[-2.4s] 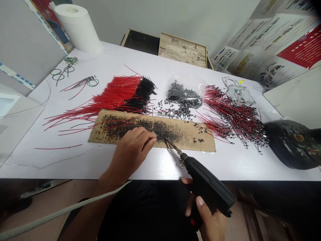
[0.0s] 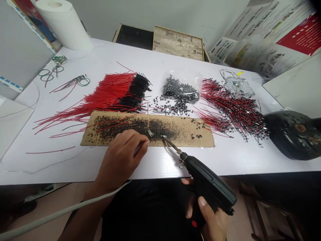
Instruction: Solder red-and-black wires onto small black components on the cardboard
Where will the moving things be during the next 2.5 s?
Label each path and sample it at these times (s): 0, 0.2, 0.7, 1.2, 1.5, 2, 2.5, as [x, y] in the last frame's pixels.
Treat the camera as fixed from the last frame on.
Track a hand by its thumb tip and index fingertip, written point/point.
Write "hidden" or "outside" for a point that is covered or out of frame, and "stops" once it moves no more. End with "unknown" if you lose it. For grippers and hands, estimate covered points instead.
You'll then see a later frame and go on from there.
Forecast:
black soldering gun: [208, 183] [206, 183] [204, 183] [204, 182] [204, 183] [215, 183] [213, 184]
left hand: [146, 140]/[146, 143] [146, 135]/[145, 139] [148, 135]/[147, 137] [148, 135]/[148, 137] stops

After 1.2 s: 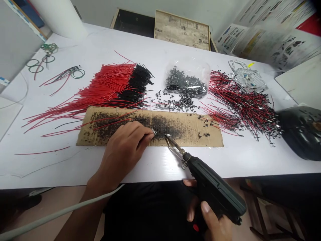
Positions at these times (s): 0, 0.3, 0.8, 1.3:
black soldering gun: [213, 186] [213, 186] [226, 188] [223, 188]
right hand: [202, 196]/[191, 183] [200, 197]/[191, 182] [212, 198]/[200, 185] [209, 202]/[196, 182]

